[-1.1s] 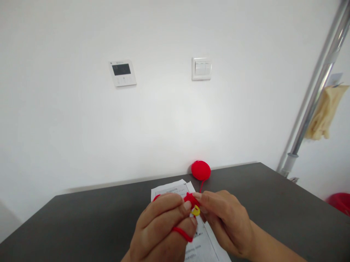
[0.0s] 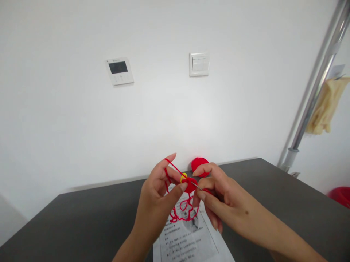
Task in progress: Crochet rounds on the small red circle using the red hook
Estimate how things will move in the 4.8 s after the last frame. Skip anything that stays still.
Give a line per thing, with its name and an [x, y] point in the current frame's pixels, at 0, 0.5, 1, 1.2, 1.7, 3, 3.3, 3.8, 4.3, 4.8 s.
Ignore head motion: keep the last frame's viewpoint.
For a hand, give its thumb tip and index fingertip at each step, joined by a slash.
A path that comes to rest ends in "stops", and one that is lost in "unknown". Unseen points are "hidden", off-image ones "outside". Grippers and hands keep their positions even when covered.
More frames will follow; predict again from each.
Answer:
small red crochet circle with yellow stitch marker: [190, 185] [184, 182] [180, 178] [178, 183] [177, 188] [178, 185] [199, 176] [194, 181] [184, 182] [182, 184]
red-handled crochet hook: [211, 193] [213, 214] [208, 200] [206, 204] [202, 209] [209, 194] [219, 168] [213, 169] [213, 193] [214, 201]
left hand: [185, 179]/[173, 154] [178, 179]/[171, 149] [176, 174]/[164, 147] [175, 179]/[168, 149] [178, 186]/[172, 154] [162, 159]/[164, 172] [156, 159]/[156, 164] [163, 157]/[171, 150] [168, 175]/[174, 175] [181, 178]/[179, 158]
right hand: [195, 190]/[192, 185] [188, 195]/[190, 196] [188, 212]/[186, 197] [186, 194]/[181, 195] [185, 196]/[177, 192] [190, 191]/[186, 191] [207, 171]/[207, 172] [199, 173]/[200, 175] [196, 187]/[190, 190] [194, 193]/[187, 194]

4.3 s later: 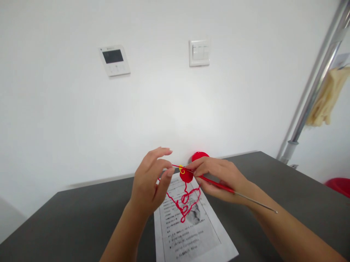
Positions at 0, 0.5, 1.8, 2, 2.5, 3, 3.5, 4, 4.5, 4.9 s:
small red crochet circle with yellow stitch marker: [186, 175] [185, 177] [190, 175] [186, 172] [176, 174] [176, 174] [175, 177] [176, 179] stops
red-handled crochet hook: [218, 185] [219, 193] [215, 201] [209, 199] [210, 202] [217, 188] [219, 172] [215, 164] [212, 167] [222, 194]
left hand: [170, 168]/[177, 168] [184, 171]/[181, 151] [192, 167]/[177, 146] [188, 167]/[173, 142] [174, 169]/[171, 145] [177, 167]/[175, 150] [178, 170]/[174, 160] [178, 172]/[169, 162] [182, 173]/[181, 156] [180, 175]/[177, 145]
right hand: [199, 180]/[194, 183] [197, 185]/[191, 187] [196, 179]/[192, 169] [191, 179]/[186, 174] [190, 186]/[183, 186] [195, 182]/[189, 183] [196, 175]/[195, 176] [199, 163]/[200, 167] [200, 164]/[200, 166] [197, 188]/[191, 187]

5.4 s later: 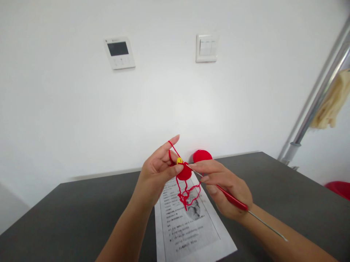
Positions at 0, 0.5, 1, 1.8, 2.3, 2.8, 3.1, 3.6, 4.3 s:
small red crochet circle with yellow stitch marker: [184, 172] [186, 175] [189, 174] [184, 179] [179, 180] [174, 180] [171, 179] [174, 183] [186, 175]
red-handled crochet hook: [229, 196] [229, 200] [222, 197] [215, 200] [222, 186] [233, 184] [237, 194] [224, 172] [235, 197]
left hand: [185, 166]/[179, 136] [187, 170]/[180, 136] [191, 173]/[182, 138] [189, 174]/[193, 152] [186, 178]/[192, 153] [180, 179]/[189, 154] [177, 179]/[189, 162] [180, 187]/[187, 167] [188, 168]/[188, 151]
right hand: [206, 185]/[199, 186] [202, 187]/[195, 186] [197, 181]/[194, 180] [193, 184]/[191, 183] [194, 183]/[191, 183] [206, 185]/[200, 182] [208, 193]/[199, 194] [212, 177]/[208, 176] [208, 186]/[198, 184]

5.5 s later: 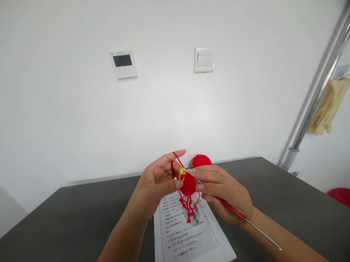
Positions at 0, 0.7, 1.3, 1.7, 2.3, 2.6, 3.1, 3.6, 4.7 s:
small red crochet circle with yellow stitch marker: [188, 184] [188, 186] [185, 181] [168, 166] [169, 165] [172, 165] [183, 169] [190, 168] [189, 173]
red-handled crochet hook: [230, 207] [230, 192] [223, 181] [212, 171] [195, 182] [192, 184] [190, 187] stops
left hand: [187, 181]/[185, 152] [196, 185]/[191, 172] [191, 175]/[184, 174] [171, 160]/[165, 163] [169, 160]/[165, 162] [172, 160]/[168, 162] [183, 164]/[179, 166] [183, 159]/[183, 164] [186, 171]/[188, 172]
right hand: [205, 196]/[194, 191] [205, 184]/[196, 180] [198, 177]/[193, 175] [193, 168]/[187, 169] [193, 182]/[196, 179] [191, 184]/[193, 180] [183, 170]/[183, 177] [191, 165]/[192, 175] [193, 170]/[193, 180]

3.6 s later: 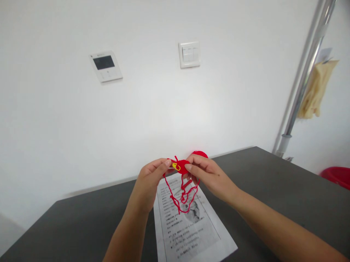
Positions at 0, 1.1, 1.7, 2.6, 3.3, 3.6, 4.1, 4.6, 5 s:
small red crochet circle with yellow stitch marker: [183, 167] [183, 173] [182, 172] [184, 169] [185, 166] [194, 155] [200, 145] [198, 146] [197, 148]
left hand: [175, 159]/[176, 163] [180, 171]/[182, 171] [179, 167]/[177, 169] [180, 164]/[178, 171] [181, 167]/[179, 173] [179, 161]/[185, 164] [182, 186]/[181, 182] stops
right hand: [183, 164]/[186, 173] [187, 169]/[187, 178] [181, 170]/[186, 180] [183, 172]/[187, 181] [185, 168]/[190, 180] [195, 155]/[195, 166] [201, 146]/[199, 155] [200, 147]/[198, 157] [198, 149]/[199, 159]

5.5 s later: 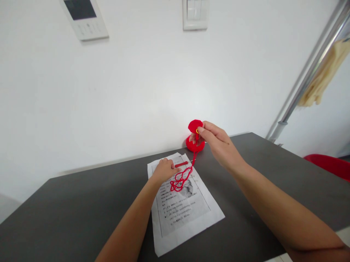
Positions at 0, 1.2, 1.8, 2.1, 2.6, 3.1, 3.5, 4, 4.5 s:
small red crochet circle with yellow stitch marker: [195, 127] [195, 127] [194, 128] [193, 129] [190, 131] [190, 132] [188, 136] [180, 146] [178, 144]
left hand: [178, 169]/[176, 165] [176, 170]/[175, 166] [176, 170]/[175, 166] [177, 170]/[175, 166] [177, 170]/[175, 165] [178, 169]/[176, 165] [171, 149]/[170, 154] [180, 147]/[179, 155] [178, 145]/[179, 153]
right hand: [196, 128]/[196, 139] [196, 129]/[194, 139] [195, 129]/[193, 140] [193, 130]/[193, 141] [192, 133]/[192, 143] [191, 134]/[191, 144] [189, 136]/[192, 147] [183, 143]/[190, 153] [182, 142]/[186, 154]

